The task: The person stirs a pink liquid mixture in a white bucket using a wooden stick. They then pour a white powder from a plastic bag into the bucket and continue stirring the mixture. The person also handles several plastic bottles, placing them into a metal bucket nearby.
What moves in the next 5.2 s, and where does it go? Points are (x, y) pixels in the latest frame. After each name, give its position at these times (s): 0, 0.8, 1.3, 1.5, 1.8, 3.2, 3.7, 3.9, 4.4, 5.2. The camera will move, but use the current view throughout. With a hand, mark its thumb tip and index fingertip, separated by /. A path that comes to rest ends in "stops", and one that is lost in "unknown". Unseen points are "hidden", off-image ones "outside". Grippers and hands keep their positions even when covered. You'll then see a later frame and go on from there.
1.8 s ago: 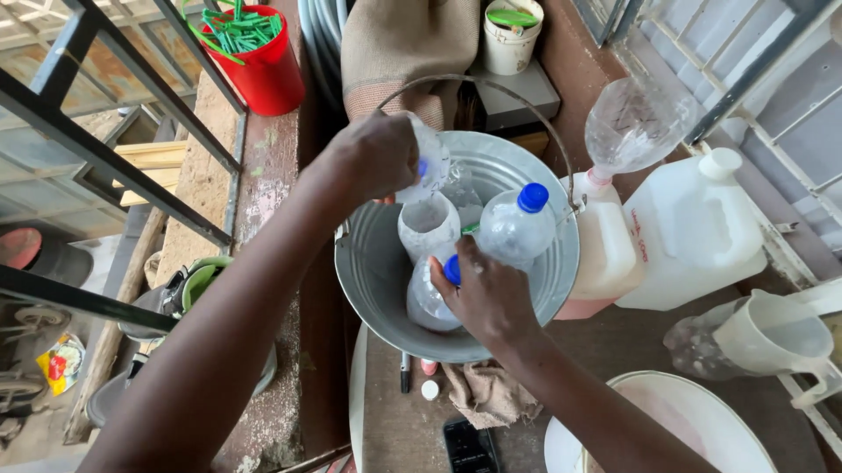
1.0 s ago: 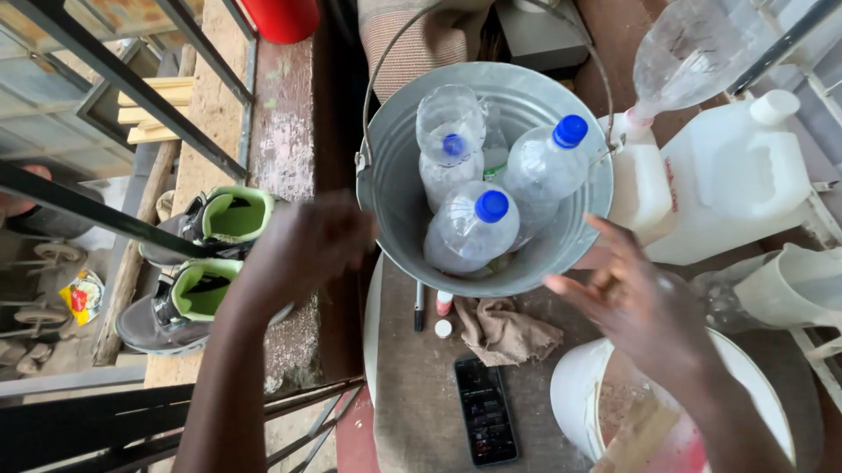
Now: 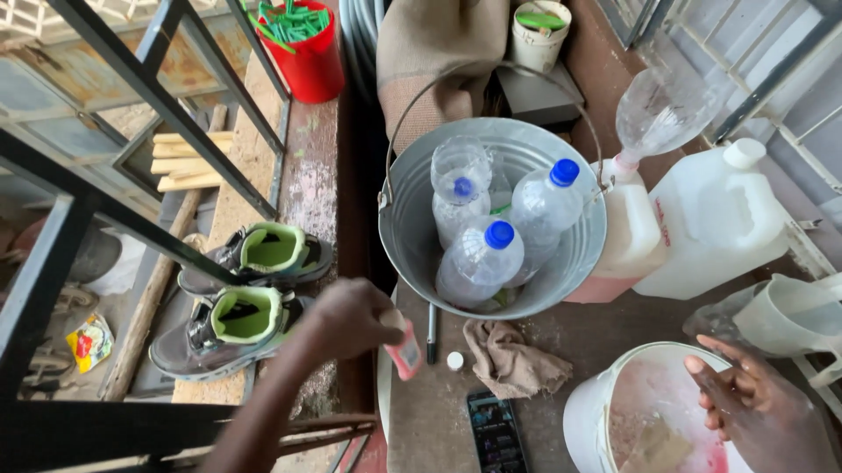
small pink bottle with white cap: (404, 349) (428, 260) (429, 257) (436, 258) (436, 258) hidden hidden hidden hidden hidden
small dark jar with white lid: (455, 361) (455, 361) (455, 361) (455, 361) (455, 361) outside (568, 299) (565, 273) hidden hidden
left hand: (399, 338)/(390, 340) (424, 245)/(427, 241) (430, 251)/(428, 231) (419, 228)/(407, 230) (446, 380)/(433, 361) outside (615, 313)/(570, 296) (595, 287)/(556, 281) (507, 271)/(508, 264) (500, 284)/(489, 284)
right hand: (693, 372)/(697, 338) (723, 395)/(724, 380) (721, 396)/(723, 377) (737, 429)/(752, 400) (755, 444)/(776, 416) outside outside (793, 465)/(778, 420) unknown

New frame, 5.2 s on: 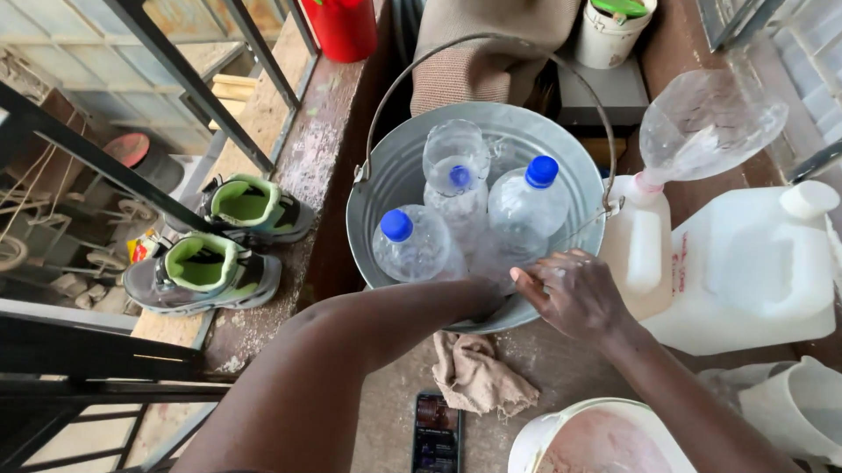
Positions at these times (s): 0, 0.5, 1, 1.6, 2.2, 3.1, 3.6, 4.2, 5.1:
left hand: (486, 299)/(476, 296) (485, 306)/(475, 297) outside outside outside/(542, 456) (538, 472)/(537, 461) (536, 471)/(534, 454) (534, 468)/(535, 460) outside/(538, 466)
right hand: (511, 274)/(540, 294) (511, 285)/(525, 293) outside outside outside outside outside outside outside

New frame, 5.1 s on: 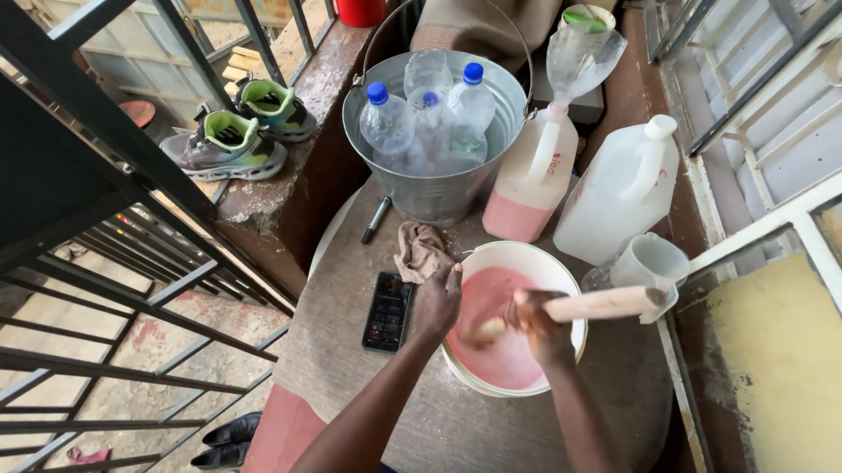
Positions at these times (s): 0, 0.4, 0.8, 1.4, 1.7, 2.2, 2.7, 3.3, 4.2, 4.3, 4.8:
wooden stirring stick: (566, 310) (591, 298) (616, 297) (636, 298) (596, 307) (583, 288) (626, 351) (567, 231) (568, 237) (557, 231) (594, 328)
right hand: (521, 297)/(532, 331) (562, 274)/(560, 303) (573, 296)/(586, 330) (602, 288)/(607, 325) (565, 280)/(564, 308) (551, 265)/(549, 299) (575, 332)/(579, 364) (535, 220)/(539, 251) (529, 223)/(526, 265) (522, 217)/(522, 255) (534, 320)/(550, 349)

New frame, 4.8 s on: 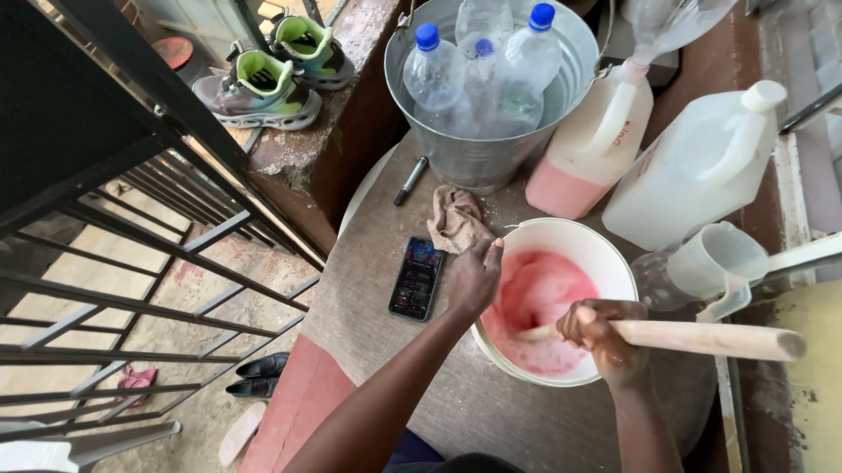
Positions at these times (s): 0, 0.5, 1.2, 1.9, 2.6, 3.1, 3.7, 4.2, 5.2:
wooden stirring stick: (651, 334) (658, 219) (594, 255) (536, 299) (581, 273) (625, 309) (680, 322) (647, 253) (648, 274)
right hand: (581, 317)/(595, 348) (619, 199)/(616, 240) (557, 233)/(552, 272) (509, 260)/(507, 289) (551, 239)/(541, 273) (581, 271)/(570, 307) (639, 286)/(624, 322) (616, 224)/(603, 264) (607, 239)/(598, 280)

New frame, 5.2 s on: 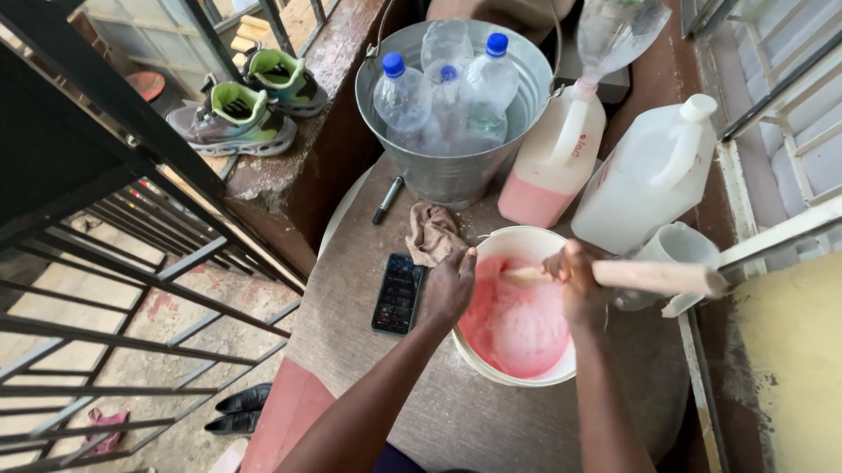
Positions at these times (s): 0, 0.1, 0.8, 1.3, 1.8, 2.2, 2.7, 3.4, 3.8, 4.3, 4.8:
wooden stirring stick: (612, 273) (627, 308) (651, 244) (660, 355) (590, 226) (593, 269) (619, 285) (577, 293) (604, 276) (611, 254) (568, 237)
right hand: (573, 243)/(568, 282) (579, 276)/(578, 313) (612, 225)/(606, 262) (599, 330)/(606, 367) (562, 212)/(563, 248) (553, 257)/(556, 276) (573, 262)/(573, 305) (533, 272)/(530, 302) (574, 267)/(567, 267) (582, 231)/(576, 263) (542, 220)/(535, 238)

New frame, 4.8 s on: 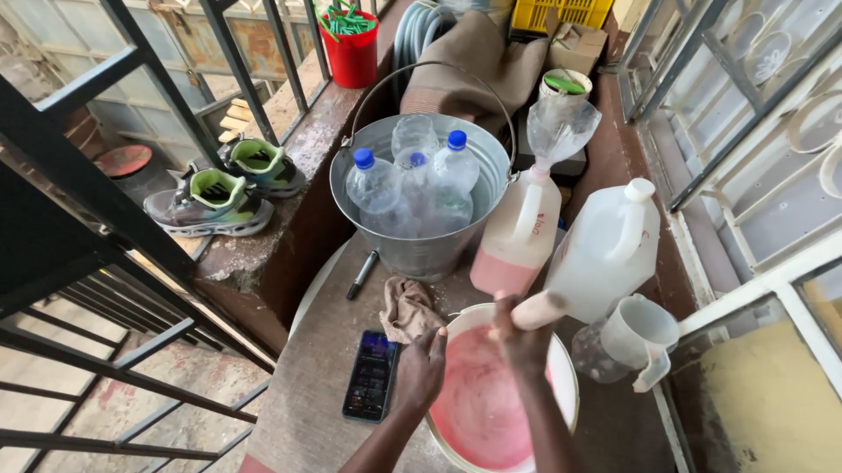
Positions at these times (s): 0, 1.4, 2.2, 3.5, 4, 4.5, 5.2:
wooden stirring stick: (529, 315) (584, 364) (540, 336) (583, 337) (601, 304) (601, 409) (565, 339)
right hand: (503, 299)/(499, 316) (543, 338)/(544, 372) (503, 314)/(501, 353) (546, 317)/(543, 347) (582, 273)/(576, 305) (547, 384)/(550, 420) (540, 312)/(537, 349)

